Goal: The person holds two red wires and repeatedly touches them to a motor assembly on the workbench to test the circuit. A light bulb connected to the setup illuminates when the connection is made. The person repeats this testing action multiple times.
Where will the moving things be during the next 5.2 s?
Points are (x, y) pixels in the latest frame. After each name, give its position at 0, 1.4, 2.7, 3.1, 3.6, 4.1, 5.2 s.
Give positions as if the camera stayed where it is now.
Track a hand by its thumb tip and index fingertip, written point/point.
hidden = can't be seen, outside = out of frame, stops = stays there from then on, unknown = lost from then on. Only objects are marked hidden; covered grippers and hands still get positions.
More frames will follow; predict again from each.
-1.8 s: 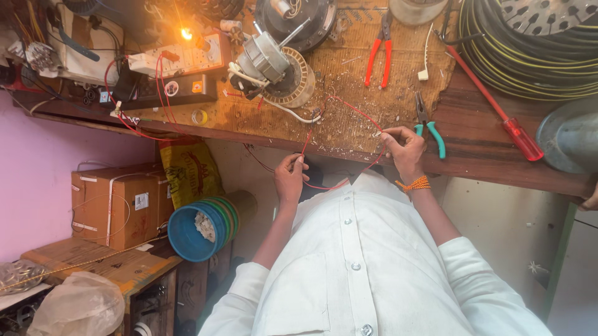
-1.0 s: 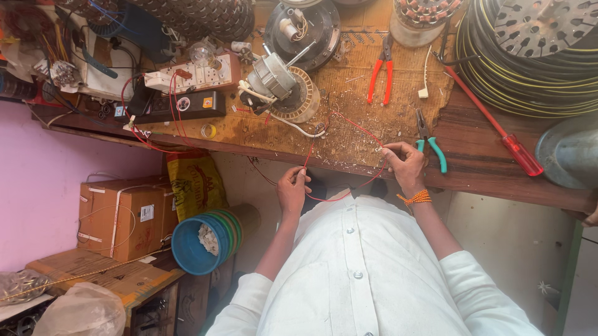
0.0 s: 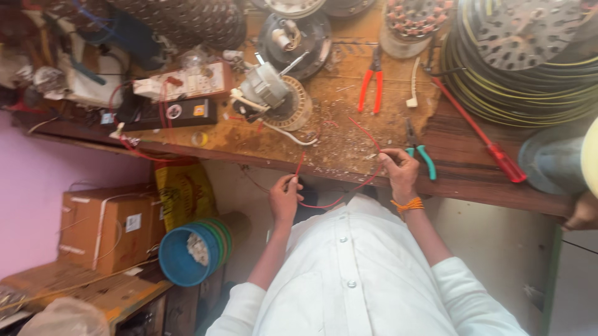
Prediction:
red test wire: (379, 151) (367, 131) (365, 132) (364, 132) (364, 131) (365, 132) (361, 120)
right hand: (382, 156)/(381, 152) (368, 134)/(368, 133) (366, 135)/(367, 132) (367, 135)/(367, 133) (367, 135)/(368, 132) (367, 135)/(367, 133) (362, 121)/(362, 120)

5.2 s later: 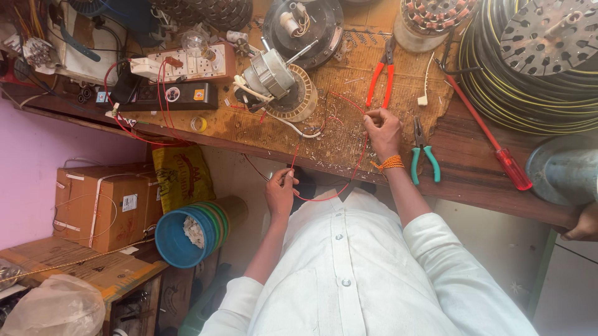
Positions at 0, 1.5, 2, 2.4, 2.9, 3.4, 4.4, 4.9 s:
red test wire: (365, 115) (365, 114) (366, 114) (366, 114) (364, 114) (364, 116) (389, 146) (412, 141)
right hand: (367, 117)/(367, 115) (368, 117)/(368, 116) (368, 117)/(368, 116) (368, 117)/(368, 116) (366, 117)/(367, 116) (366, 118)/(367, 117) (391, 158)/(385, 149) (415, 152)/(410, 145)

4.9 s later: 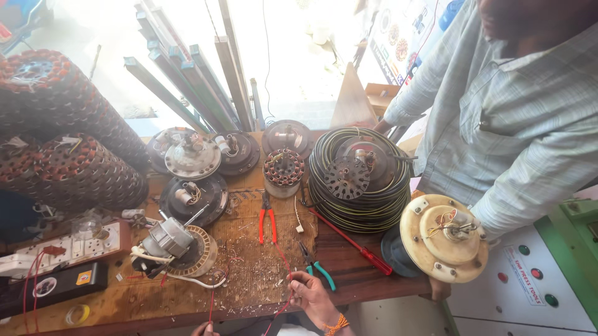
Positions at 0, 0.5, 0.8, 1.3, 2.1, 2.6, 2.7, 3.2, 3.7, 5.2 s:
red test wire: (198, 330) (206, 325) (205, 327) (201, 323) (206, 311) (215, 314) (216, 310) (216, 291) (215, 325) (212, 327)
red test wire: (290, 274) (282, 282) (287, 277) (284, 273) (287, 269) (279, 277) (278, 274) (288, 281) (299, 294) (304, 317)
right hand: (295, 282)/(290, 278) (286, 289)/(283, 283) (291, 283)/(287, 279) (286, 276)/(282, 272) (288, 273)/(284, 266) (276, 276)/(271, 268) (276, 275)/(271, 268) (287, 288)/(283, 279) (298, 306)/(296, 293) (302, 323)/(301, 314)

